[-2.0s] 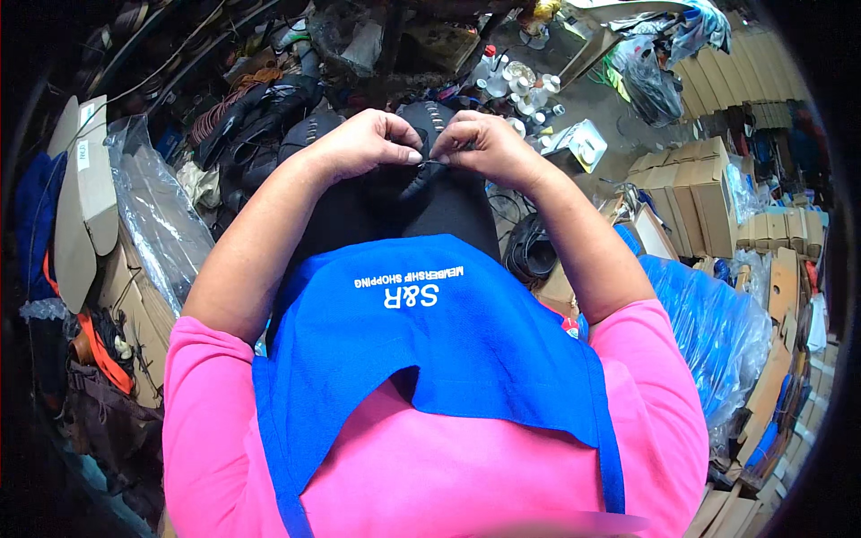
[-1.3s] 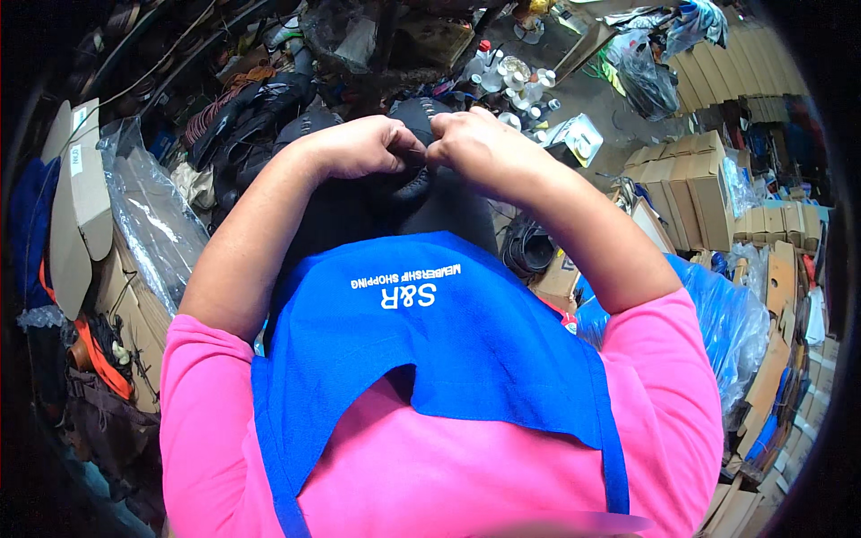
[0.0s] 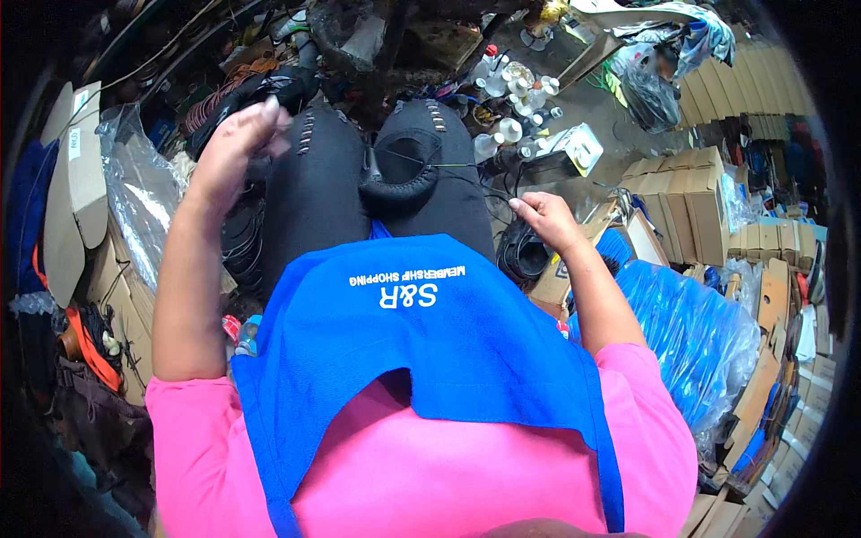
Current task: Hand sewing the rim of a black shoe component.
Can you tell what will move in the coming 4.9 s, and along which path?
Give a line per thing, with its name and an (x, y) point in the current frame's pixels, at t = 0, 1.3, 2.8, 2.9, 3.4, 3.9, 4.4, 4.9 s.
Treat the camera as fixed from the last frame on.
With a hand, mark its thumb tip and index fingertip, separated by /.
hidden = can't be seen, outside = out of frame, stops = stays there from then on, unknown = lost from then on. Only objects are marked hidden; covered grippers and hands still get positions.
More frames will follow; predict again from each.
metal sewing needle: (457, 164) (488, 158) (436, 157) (436, 159) (440, 161) (428, 160) (396, 163) (410, 157)
black sewing thread: (404, 157) (459, 186) hidden hidden (454, 188) (433, 172) (409, 156) (446, 186)
left hand: (271, 105)/(276, 135) (428, 152)/(422, 147) (419, 151)/(430, 146) (415, 152)/(427, 147) (416, 161)/(431, 153) (409, 148)/(423, 138) (367, 166)/(381, 153) (383, 162)/(397, 153)
right hand: (511, 203)/(524, 213) (499, 181)/(517, 189) (458, 166)/(444, 156) (458, 168)/(449, 158) (463, 170)/(444, 161) (439, 172)/(435, 159) (449, 183)/(434, 162) (455, 164)/(435, 155)

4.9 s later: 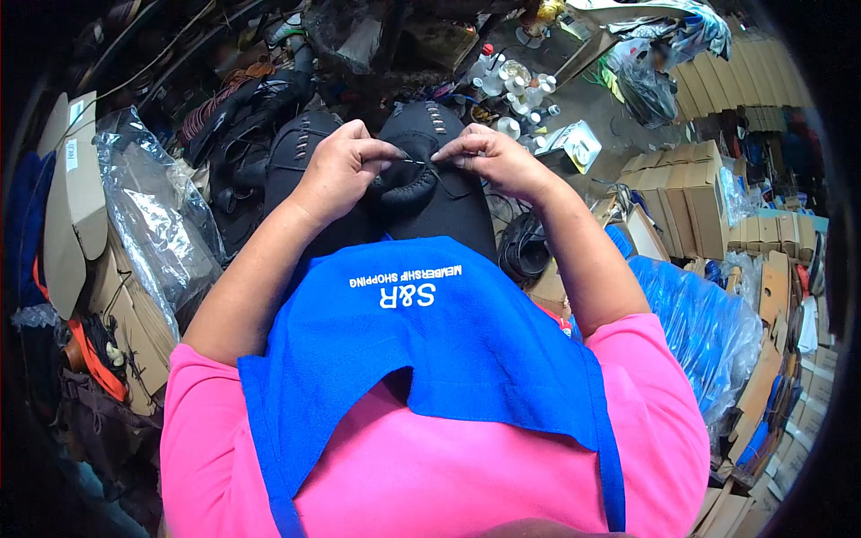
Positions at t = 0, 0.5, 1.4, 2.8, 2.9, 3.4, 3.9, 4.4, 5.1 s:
metal sewing needle: (409, 160) (412, 161) (430, 157) hidden hidden (470, 156) hidden hidden (425, 160)
black sewing thread: (447, 188) (448, 189) (450, 182) (458, 150) (432, 157) (396, 163) (314, 145) (369, 162) (414, 169)
left hand: (383, 166)/(396, 157) (385, 166)/(398, 155) (402, 167)/(410, 148) (406, 166)/(404, 155) (398, 170)/(398, 158) (289, 197)/(296, 189) (407, 212)/(403, 219) (121, 225)/(114, 220) (414, 161)/(414, 157)
right hand: (455, 166)/(435, 157) (455, 167)/(435, 159) (443, 168)/(430, 153) (476, 128)/(479, 116) (452, 164)/(452, 149) (492, 162)/(491, 156) (420, 144)/(413, 165) (610, 202)/(610, 195) (447, 163)/(438, 155)

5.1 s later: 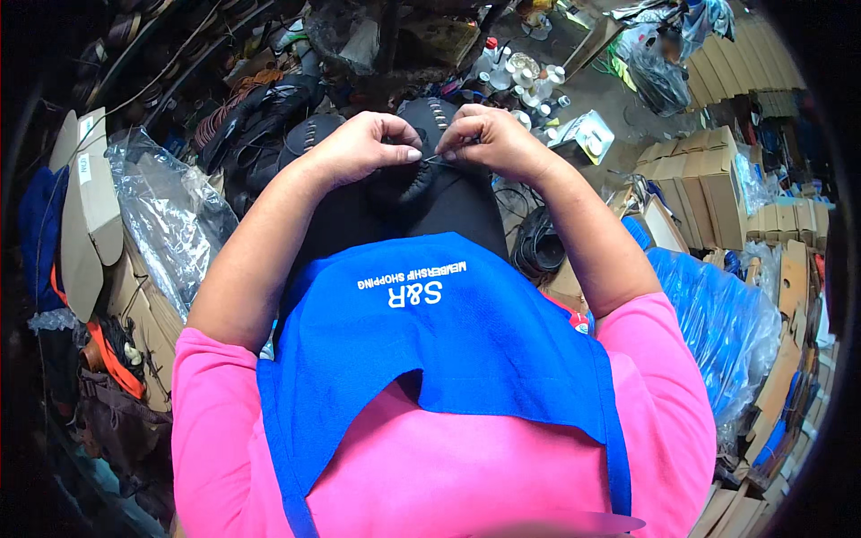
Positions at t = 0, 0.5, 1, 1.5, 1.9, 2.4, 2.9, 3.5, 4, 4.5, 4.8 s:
black padded shoe component: (404, 183) (404, 182) (408, 184) (406, 184) (404, 175) (404, 175) (404, 175) (413, 179) (422, 164) (407, 165) (401, 168)
metal sewing needle: (432, 157) (441, 162) (431, 165) (414, 167) (434, 163) (460, 160) (460, 160) (457, 149) (455, 140) (473, 149) (487, 157)
black sewing thread: (418, 166) (450, 171) (434, 169) (416, 168) (401, 166) (393, 154) (399, 161) (269, 159) (460, 160) hidden hidden
left hand: (417, 159)/(418, 154) (415, 162)/(423, 158) (415, 171)/(428, 160) (414, 160)/(425, 146) (330, 212)/(335, 188) (276, 88)/(277, 138) (225, 116)/(250, 130) (393, 209)/(398, 182) (406, 205)/(409, 171) (407, 138)/(407, 124) (419, 144)/(417, 136)
right hand: (451, 159)/(442, 151) (463, 165)/(455, 156) (460, 173)/(446, 165) (443, 167)/(436, 162) (610, 110)/(593, 115) (528, 175)/(548, 186) (584, 157)/(553, 166) (417, 170)/(440, 157) (441, 143)/(454, 154) (429, 164)/(460, 169) (499, 161)/(506, 175)

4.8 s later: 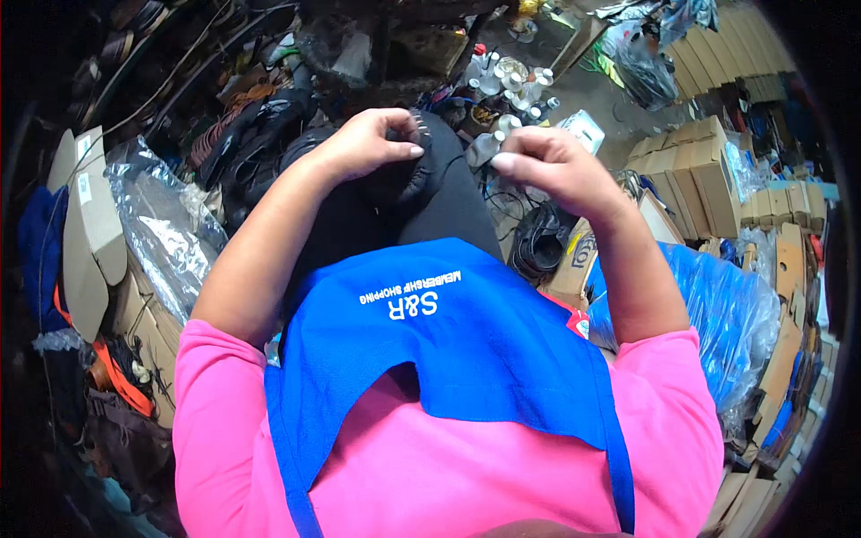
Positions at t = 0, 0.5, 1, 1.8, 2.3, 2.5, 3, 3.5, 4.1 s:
metal sewing needle: (484, 164) (437, 160) (438, 161) (444, 160) (417, 160) (396, 161) (413, 162) (418, 164) (434, 160)
left hand: (418, 154)/(416, 147) (407, 157)/(421, 150) (411, 155)/(423, 150) (420, 163)/(432, 153) (367, 164)/(389, 148) (368, 167)/(382, 154) (385, 168)/(399, 156) (391, 167)/(405, 157) (409, 172)/(409, 161)
right hand: (498, 169)/(504, 181) (455, 165)/(446, 157) (452, 171)/(447, 160) (456, 164)/(442, 158) (453, 183)/(440, 168) (451, 189)/(433, 168) (453, 169)/(435, 163) (455, 173)/(434, 164) (440, 173)/(429, 160)

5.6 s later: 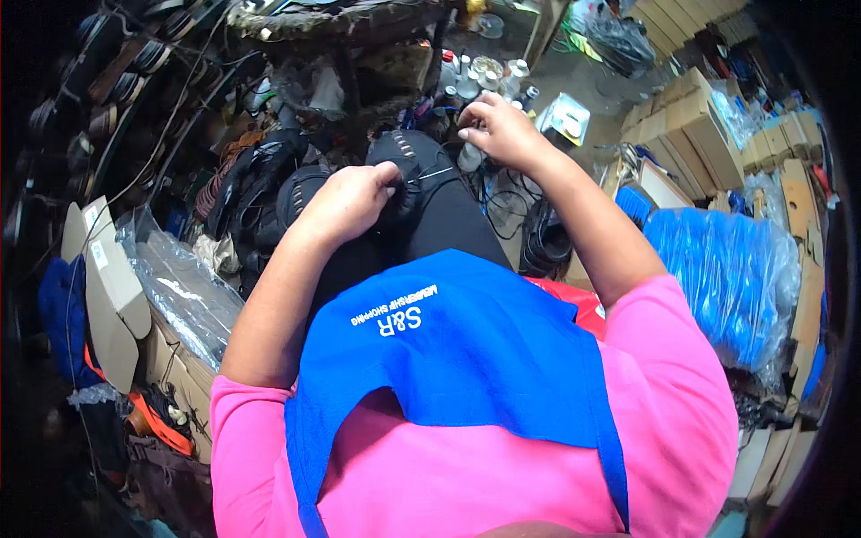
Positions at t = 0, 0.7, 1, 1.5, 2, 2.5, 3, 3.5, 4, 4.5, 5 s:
black padded shoe component: (405, 196) (382, 197) (382, 197) (382, 197) (386, 199) (390, 204) (393, 209) (386, 198) (378, 199) stops
metal sewing needle: (435, 174) (538, 167) (569, 167) (607, 169) (409, 161) (412, 179) hidden hidden hidden hidden hidden
black sewing thread: (451, 145) (386, 186) (408, 178) (356, 190) (419, 167) (421, 172) (423, 176) (425, 182) (373, 179) (426, 165) (351, 184)
left hand: (388, 191)/(391, 179) (262, 230)/(259, 230) (287, 154)/(315, 163) (142, 280)/(137, 275) (393, 176)/(394, 161) (396, 187)/(403, 179) (391, 195)/(406, 179) (360, 216)/(351, 196) (291, 165)/(295, 167) (317, 120)/(346, 141) (267, 213)/(259, 170)
right hand: (466, 134)/(467, 124) (489, 152)/(489, 153) (441, 67)/(421, 97) (608, 171)/(607, 166) (426, 156)/(416, 150) (433, 183)/(420, 174) (433, 176)/(420, 176) (528, 117)/(509, 125) (445, 191)/(434, 158) (507, 165)/(505, 163) (550, 147)/(539, 144)

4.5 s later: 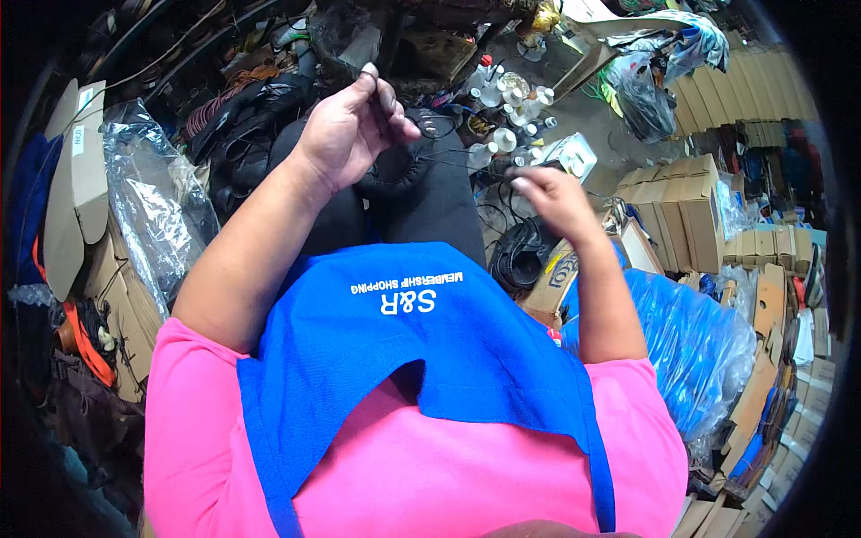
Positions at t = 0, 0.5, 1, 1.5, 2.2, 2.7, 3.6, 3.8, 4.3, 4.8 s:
metal sewing needle: hidden hidden hidden hidden (429, 166) (428, 171) (429, 170) (430, 172) (408, 170) (403, 167)
black sewing thread: (444, 153) (360, 146) (321, 177) (360, 176) (424, 177) (428, 179) (434, 181) (436, 183) (432, 183) (428, 182)
left hand: (359, 68)/(381, 99) (266, 145)/(273, 100) (221, 181)/(214, 136) (370, 204)/(373, 183) (405, 161)/(414, 157) (401, 163)/(416, 160) (407, 173)/(423, 165) (408, 172)/(423, 161) (356, 145)/(391, 133) (370, 170)/(391, 161)
right hand: (517, 182)/(513, 180) (560, 181)/(548, 174) (408, 157)/(428, 155) (430, 152)/(456, 151) (454, 181)/(445, 170) (448, 178)/(442, 170) (445, 174)/(432, 171) (450, 182)/(435, 171) (440, 187)/(430, 175) (445, 182)/(426, 172)

